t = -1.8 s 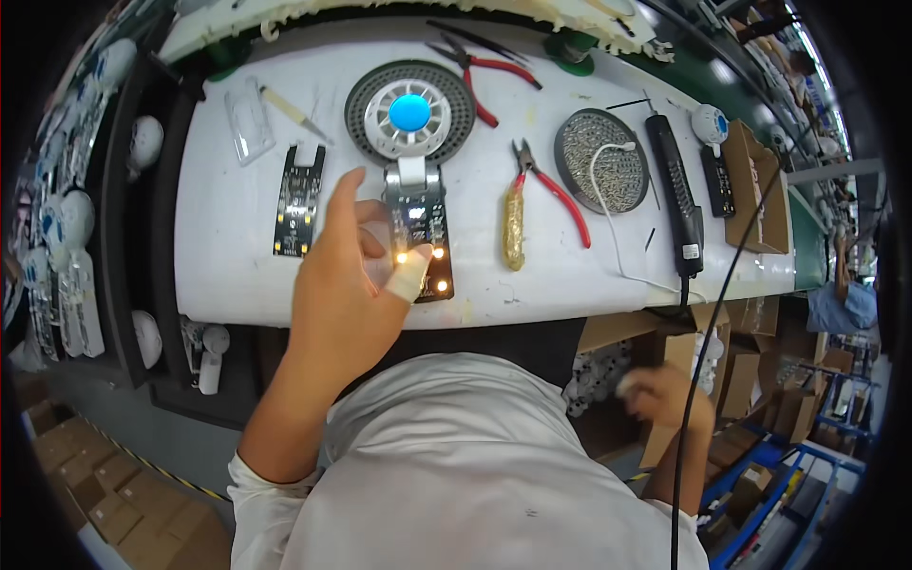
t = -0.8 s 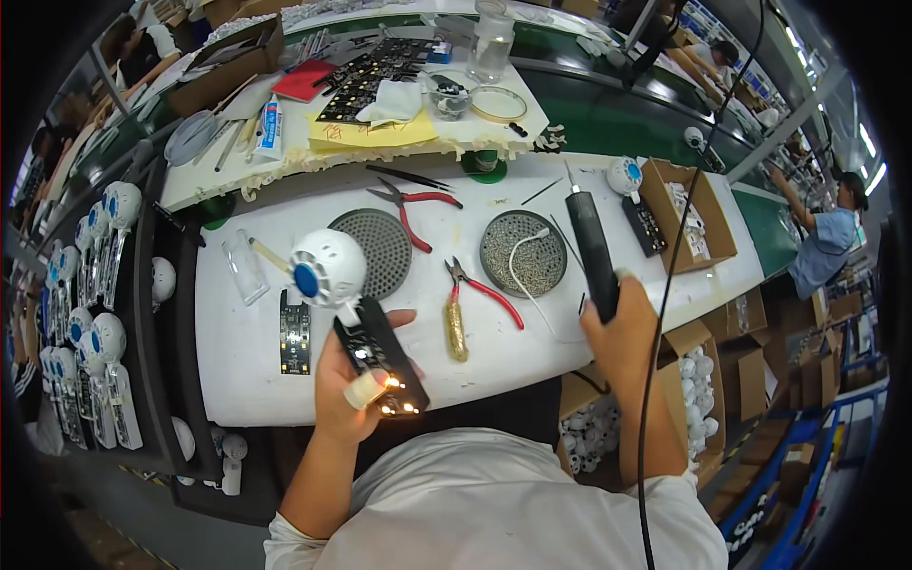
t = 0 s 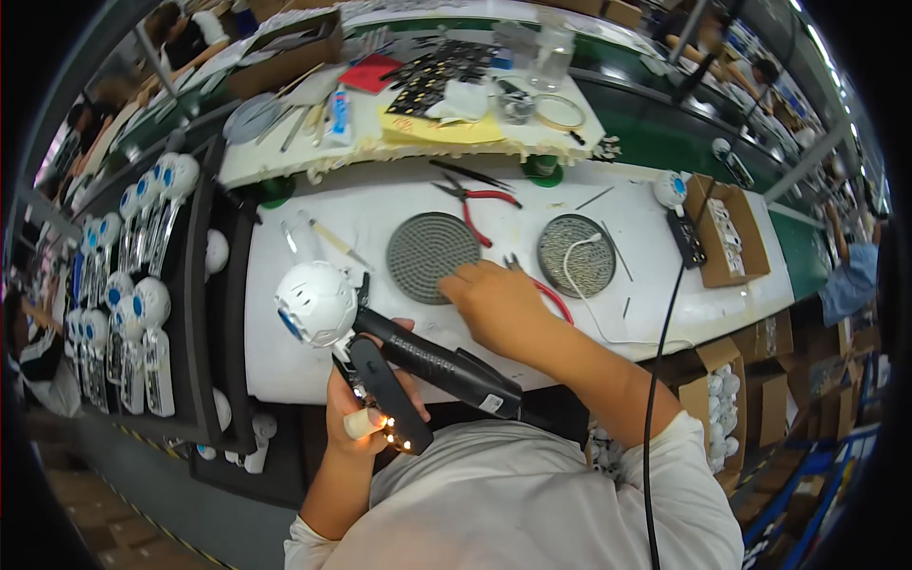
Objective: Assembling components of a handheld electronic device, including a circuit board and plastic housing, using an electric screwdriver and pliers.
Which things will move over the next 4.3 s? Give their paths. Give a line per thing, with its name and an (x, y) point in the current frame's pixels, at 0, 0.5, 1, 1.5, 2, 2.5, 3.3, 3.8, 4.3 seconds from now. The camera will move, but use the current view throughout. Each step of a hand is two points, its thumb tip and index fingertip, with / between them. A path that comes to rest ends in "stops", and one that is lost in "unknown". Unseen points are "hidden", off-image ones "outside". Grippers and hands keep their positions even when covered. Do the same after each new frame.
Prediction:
handheld fan with white head and black handle: (346, 349) (385, 323) (427, 364) (386, 306) (377, 301) (381, 299) (386, 299) (394, 295) (397, 294)
black electric screwdriver: (439, 365) (478, 347) (572, 338) (578, 215) (568, 223) (547, 236) (535, 241) (538, 264) (503, 275)
round gray perforated screw tray: (433, 258) (455, 291) stops
left hand: (385, 413)/(379, 326) (426, 398)/(424, 314) (475, 456)/(473, 353) (414, 351)/(389, 301) (408, 341)/(371, 289) (414, 345)/(374, 286) (419, 344)/(378, 287) (382, 325)/(385, 287) (374, 324)/(391, 288)
right hand: (463, 306)/(454, 296) (489, 464)/(478, 438) (581, 375)/(570, 273) (518, 242)/(526, 179) (534, 237)/(531, 175) (514, 250)/(510, 190) (528, 266)/(517, 188) (622, 274)/(594, 189) (598, 319)/(570, 207)

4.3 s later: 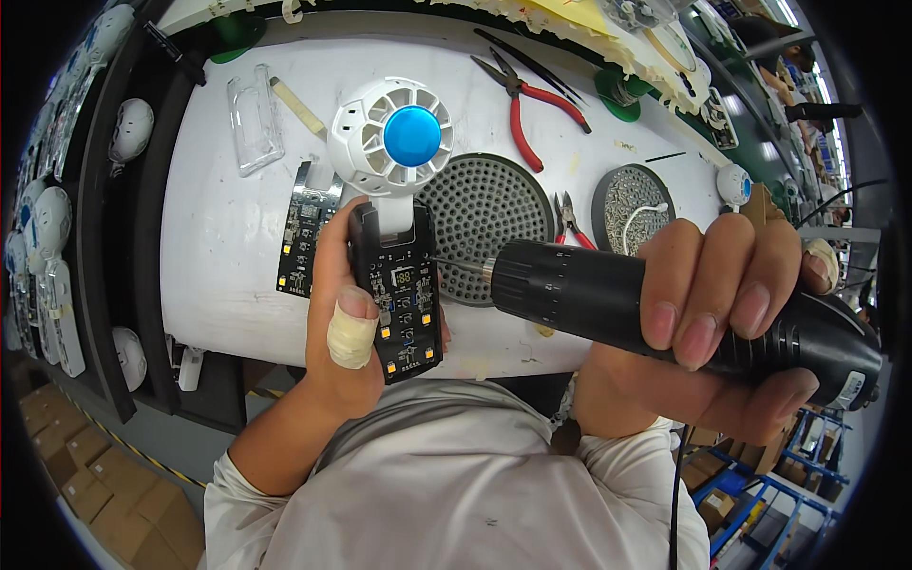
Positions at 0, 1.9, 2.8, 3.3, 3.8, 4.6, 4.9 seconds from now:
handheld fan with white head and black handle: (393, 221) hidden (355, 211) (359, 207) stops
black electric screwdriver: (681, 313) (682, 285) (655, 366) (646, 371) (636, 401) (681, 302) (674, 290)
right hand: (779, 456)/(820, 268) (708, 353)/(718, 171) (736, 460)/(773, 310) (718, 477)/(764, 317) (672, 523)/(738, 390) (750, 385)/(755, 224) (738, 345)/(729, 195)

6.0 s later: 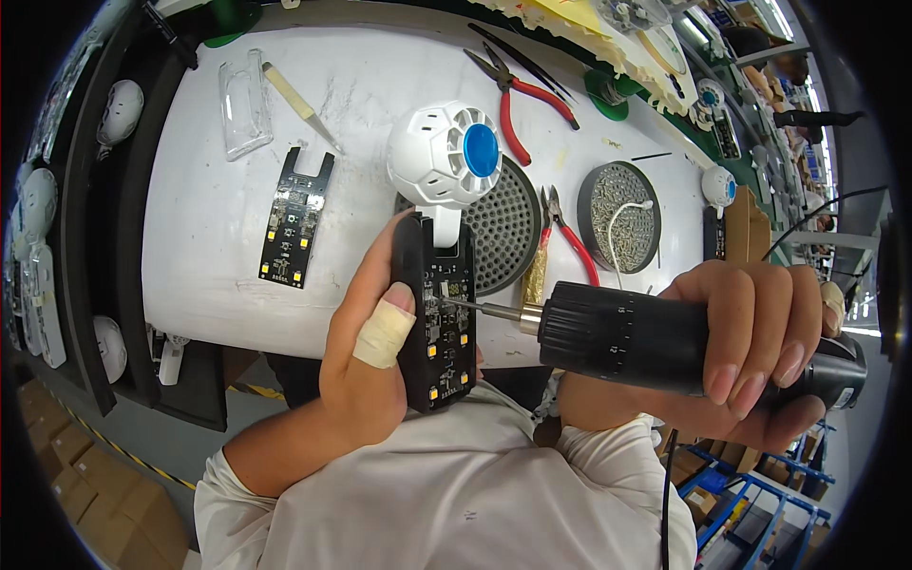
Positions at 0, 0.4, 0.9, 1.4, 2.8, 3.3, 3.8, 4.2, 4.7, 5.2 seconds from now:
handheld fan with white head and black handle: (443, 242) (450, 248) (454, 249) (372, 228) (384, 253) (390, 262) (390, 260) (431, 262) (440, 264) (438, 259)
black electric screwdriver: (691, 346) (685, 343) (680, 342) (697, 324) (691, 310) (693, 311) (698, 311) (690, 376) (688, 388) (684, 400)
left hand: (398, 276)/(419, 214) (408, 295)/(429, 229) (415, 300)/(429, 223) (371, 299)/(406, 215) (403, 334)/(409, 227) (411, 342)/(401, 232) (402, 337)/(386, 227) (392, 303)/(426, 234) (408, 302)/(422, 233) (409, 292)/(417, 228)
right hand: (805, 433)/(824, 328) (799, 432)/(821, 323) (792, 445)/(819, 324) (808, 406)/(817, 292) (799, 387)/(801, 239) (799, 386)/(804, 239) (791, 395)/(798, 240) (779, 473)/(818, 357) (758, 492)/(808, 369) (732, 514)/(800, 396)

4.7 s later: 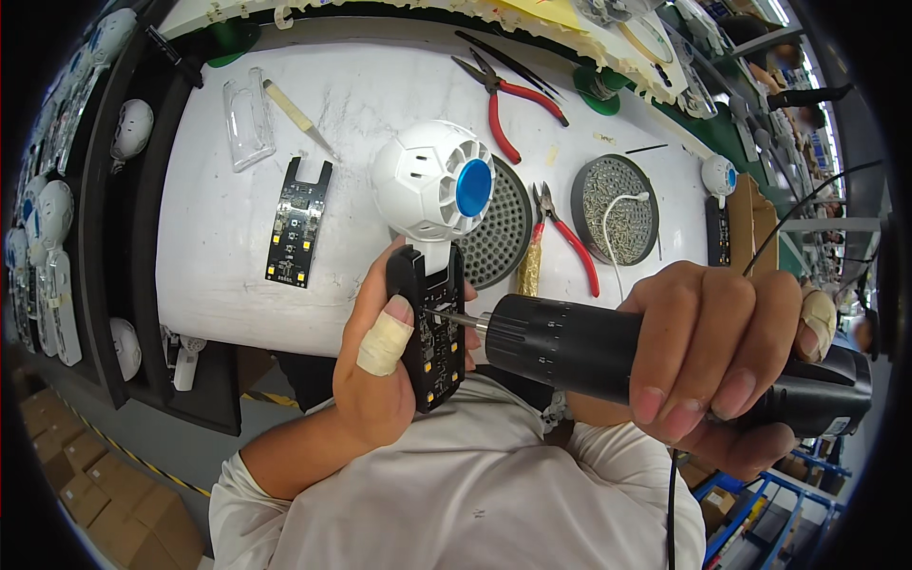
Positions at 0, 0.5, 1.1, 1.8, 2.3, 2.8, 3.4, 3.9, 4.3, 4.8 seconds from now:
handheld fan with white head and black handle: (430, 259) (429, 255) (349, 197) (348, 195) (350, 183) (352, 184) (353, 185) (348, 188) (293, 218) (288, 220)
black electric screwdriver: (670, 366) (664, 377) (669, 262) (634, 256) (656, 335) (639, 345) (632, 350) (624, 349) (721, 389) (713, 262)
left hand: (397, 295)/(415, 232) (399, 285)/(410, 227) (323, 237)/(330, 177) (321, 235)/(333, 181) (304, 216)/(368, 181) unknown
right hand: (754, 480)/(805, 340) (726, 505)/(795, 368) (723, 296)/(684, 128) (753, 302)/(717, 130) (794, 401)/(794, 272) (773, 414)/(779, 273) (746, 438)/(762, 284) (725, 448)/(752, 282) (650, 480)/(788, 345) (669, 248)/(718, 231)

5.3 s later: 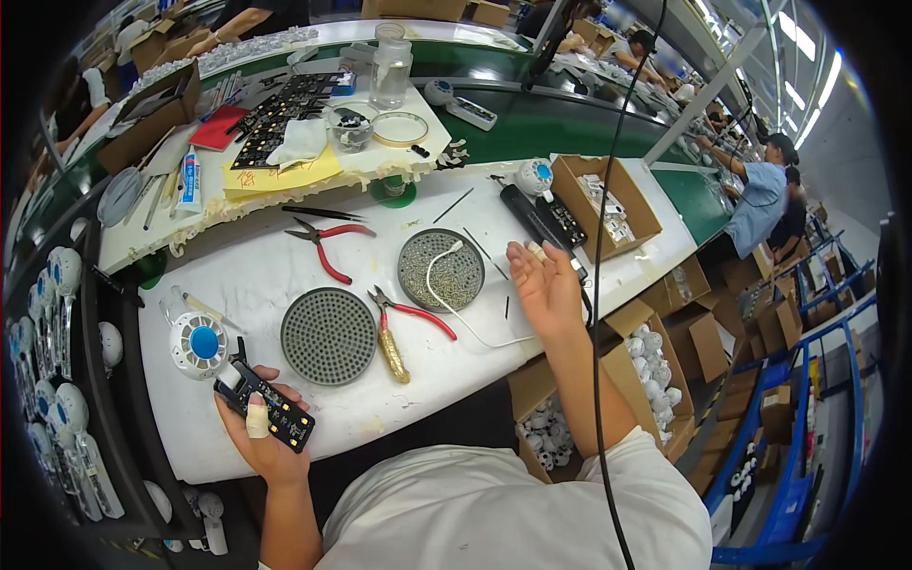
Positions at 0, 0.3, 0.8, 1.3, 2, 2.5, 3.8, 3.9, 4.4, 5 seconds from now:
handheld fan with white head and black handle: (231, 376) (194, 412) (220, 389) (239, 407) (220, 404) (171, 416) (254, 408) (254, 409) (293, 431) (482, 156)
black electric screwdriver: (539, 228) (539, 228) (539, 228) (539, 228) (541, 235) (539, 267) stops
black notched circuit board: (237, 353) (237, 353) (259, 366) (283, 397) (263, 345) stops
clear plastic handle cover: (177, 305) (177, 305) (177, 305) (177, 305) (177, 305) (177, 305) (289, 446) (289, 446) (331, 477) (484, 194)
left hand: (255, 396)/(242, 369) (221, 423)/(206, 393) (228, 410)/(219, 382) (256, 425)/(245, 391) (239, 421)/(222, 390) (193, 423)/(166, 402) (273, 420)/(242, 373) (270, 421)/(242, 377) (331, 471)/(311, 410) (93, 467)/(68, 453)
right hand: (546, 245)/(528, 239) (431, 345)/(432, 328) (269, 428)/(260, 391) (295, 428)/(285, 394) (545, 263)/(554, 237) (320, 359)/(297, 332) (319, 467)/(290, 409) (321, 469)/(298, 412) (362, 505)/(333, 453) (474, 218)/(468, 237)

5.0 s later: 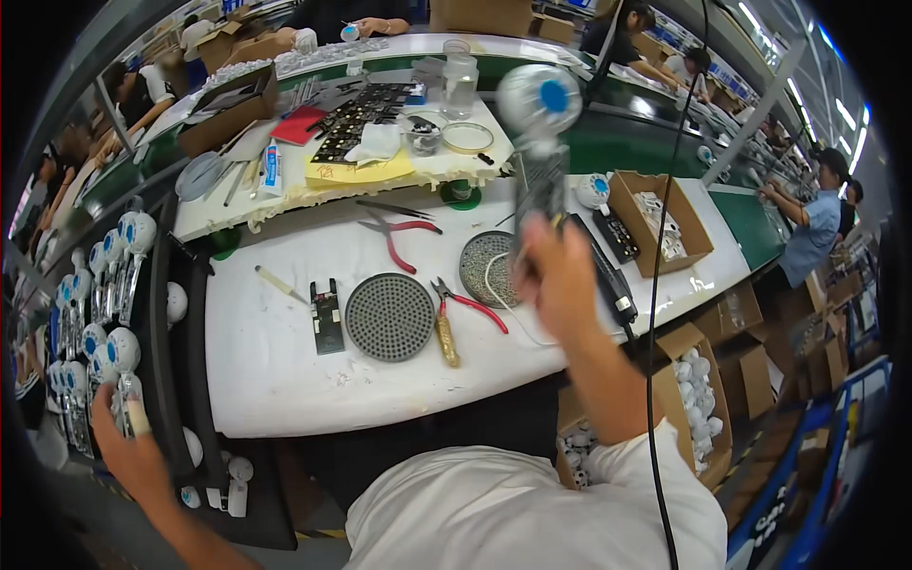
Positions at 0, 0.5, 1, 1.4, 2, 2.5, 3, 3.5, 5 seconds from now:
clear plastic handle cover: (542, 199) (546, 158) hidden hidden hidden hidden hidden hidden hidden
white handheld fan with clear-covered handle: (127, 382) (125, 367) (284, 338) (369, 326) (371, 337) (365, 337) (380, 349) (418, 402) (307, 424)
small strip of beige tape: hidden (138, 406) (300, 393) (385, 385) (386, 385) (384, 385) (410, 327) hidden hidden
left hand: (133, 401)/(109, 385) (152, 407)/(127, 398) (334, 397)/(282, 347) (417, 398)/(363, 338) (417, 403)/(358, 346) (412, 402)/(354, 355) (419, 419)/(372, 365) (441, 465)/(430, 406) (294, 462)/(316, 385)
right hand: (530, 219)/(525, 237) (544, 144)/(548, 157) (561, 185)/(558, 174) (423, 384)/(418, 344) (420, 389)/(418, 347) (413, 393)/(415, 346) (406, 350)/(429, 272) (405, 413)/(402, 314) (405, 439)/(383, 422)

